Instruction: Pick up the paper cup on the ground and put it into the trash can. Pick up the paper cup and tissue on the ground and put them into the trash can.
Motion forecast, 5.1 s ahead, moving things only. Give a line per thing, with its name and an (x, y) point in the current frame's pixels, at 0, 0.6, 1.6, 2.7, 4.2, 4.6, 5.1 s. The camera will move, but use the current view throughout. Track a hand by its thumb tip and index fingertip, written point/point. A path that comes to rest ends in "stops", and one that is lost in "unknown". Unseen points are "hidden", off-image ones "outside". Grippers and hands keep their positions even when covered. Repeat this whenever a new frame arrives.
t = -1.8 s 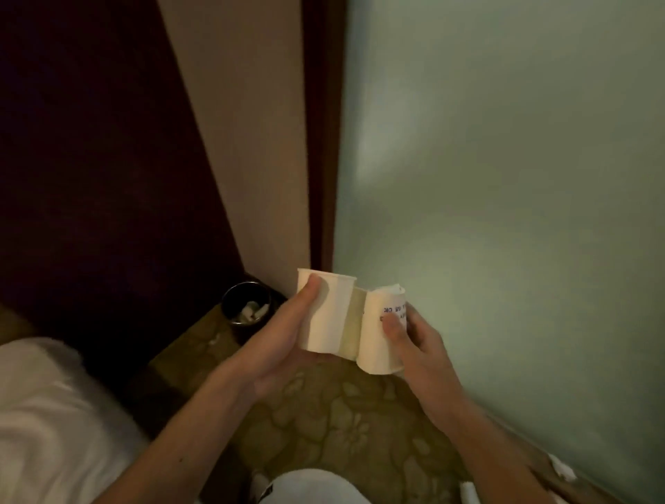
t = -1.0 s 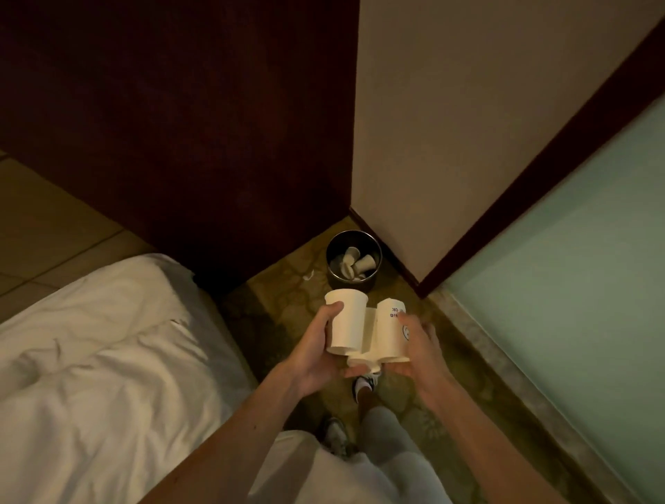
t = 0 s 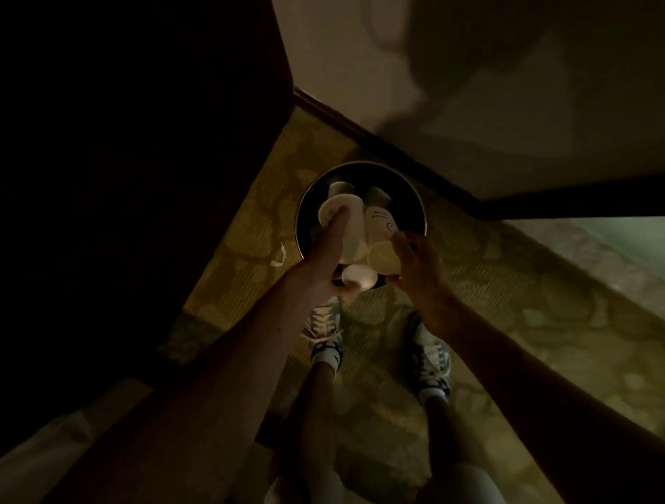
left hand: (346, 211)/(347, 237) (346, 250)/(334, 258) unknown
right hand: (392, 234)/(390, 234) (409, 278)/(396, 270) unknown

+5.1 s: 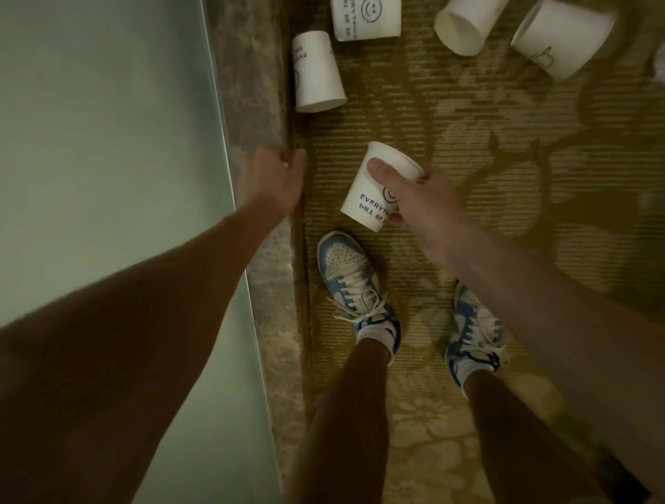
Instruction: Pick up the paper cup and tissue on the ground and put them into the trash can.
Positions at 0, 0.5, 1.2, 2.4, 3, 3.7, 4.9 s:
white smiley paper cup: (380, 187) (552, 131) outside outside outside outside outside
small crumpled white tissue: (659, 62) (659, 62) (659, 62) outside hidden hidden hidden
left hand: (301, 146)/(298, 165) (516, 62)/(499, 101) outside outside outside outside outside
right hand: (369, 163)/(393, 168) (590, 58)/(560, 99) outside outside outside outside outside

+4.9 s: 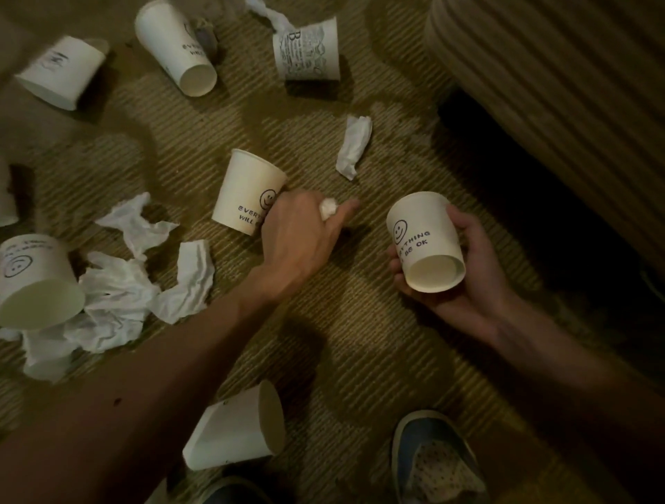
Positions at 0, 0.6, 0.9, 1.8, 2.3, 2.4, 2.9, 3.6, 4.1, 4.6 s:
white smiley paper cup: (426, 241) (416, 268) (419, 258) (352, 205) hidden hidden hidden hidden hidden hidden
narrow white tissue: (353, 146) (362, 151) (349, 187) hidden hidden hidden hidden hidden hidden hidden
left hand: (357, 197)/(326, 225) (383, 182)/(370, 167) (377, 198)/(363, 180) (290, 179)/(282, 155) unknown
right hand: (440, 207)/(388, 228) (431, 235)/(396, 246) (437, 225)/(401, 235) (364, 166)/(326, 190) unknown

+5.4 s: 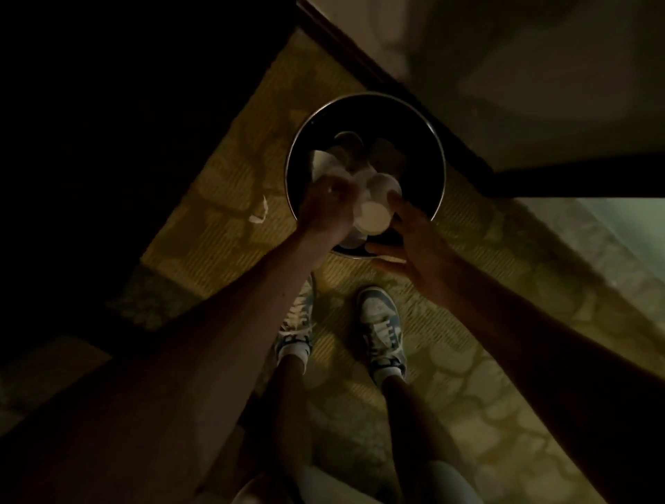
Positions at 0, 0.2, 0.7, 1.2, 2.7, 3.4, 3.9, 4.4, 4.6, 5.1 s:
long crumpled white tissue: (351, 182) (360, 197) (380, 168) (380, 168) hidden hidden hidden hidden hidden hidden
left hand: (355, 188)/(353, 188) (345, 201)/(349, 187) (372, 215)/(361, 220) unknown
right hand: (386, 198)/(379, 205) (378, 198)/(384, 198) (405, 310)/(424, 301) unknown

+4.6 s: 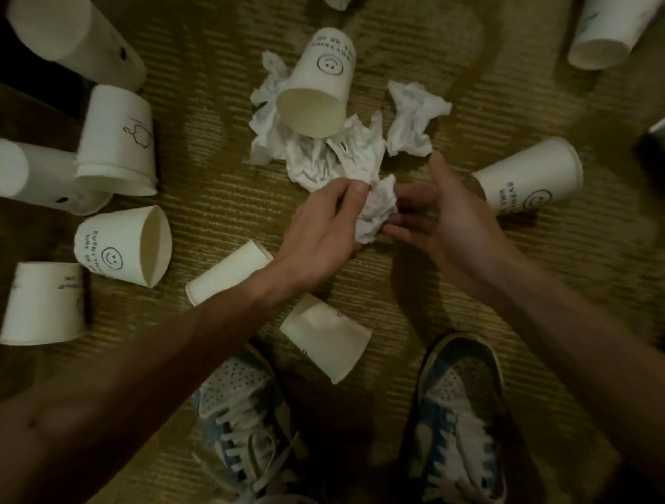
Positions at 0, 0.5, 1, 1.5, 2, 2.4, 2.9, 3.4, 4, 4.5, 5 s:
jagged crumpled white tissue: (416, 117) (416, 117) (401, 137) (353, 191) hidden hidden hidden hidden hidden hidden hidden
large crumpled white tissue: (338, 153) (338, 153) (338, 153) (338, 153) (338, 153) (333, 161) (307, 156) (284, 155) (251, 182) (253, 147) (202, 264)
twisted crumpled white tissue: (268, 109) (268, 109) (268, 109) (268, 109) (268, 109) (268, 109) (268, 109) (268, 109) (267, 110) (261, 169) hidden
white smiley paper cup: (319, 83) (319, 83) (319, 83) (319, 83) (333, 78) (426, 27) stops
left hand: (362, 177)/(372, 189) (342, 136)/(367, 212) (279, 115)/(331, 172) (306, 114)/(354, 136) (244, 111)/(270, 155) (246, 88)/(283, 133) (238, 110)/(289, 144) (250, 104)/(301, 175) (218, 113)/(222, 139) (226, 88)/(274, 158) (228, 196)/(236, 205)
right hand: (426, 156)/(386, 187) (417, 126)/(375, 183) (404, 113)/(396, 150) (394, 120)/(344, 176) (378, 62)/(343, 107) (351, 186)/(367, 152) (329, 178)/(333, 179) (275, 174)/(270, 191) (256, 67)/(274, 124) (304, 90)/(249, 171) (217, 197)/(193, 248)

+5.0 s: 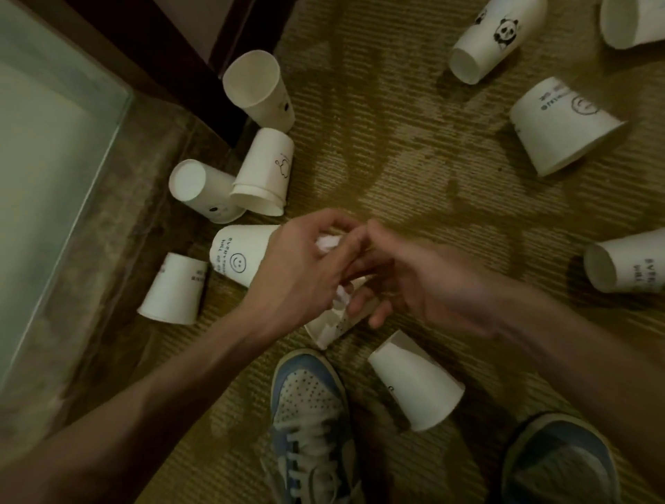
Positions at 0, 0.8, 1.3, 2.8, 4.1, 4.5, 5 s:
large crumpled white tissue: (332, 281) (314, 248) hidden hidden hidden hidden hidden
white paper cup with small print: (339, 317) (365, 239) hidden hidden hidden hidden hidden
left hand: (364, 226)/(366, 235) (346, 230)/(338, 237) unknown
right hand: (361, 225)/(326, 266) (368, 222)/(369, 238) outside unknown

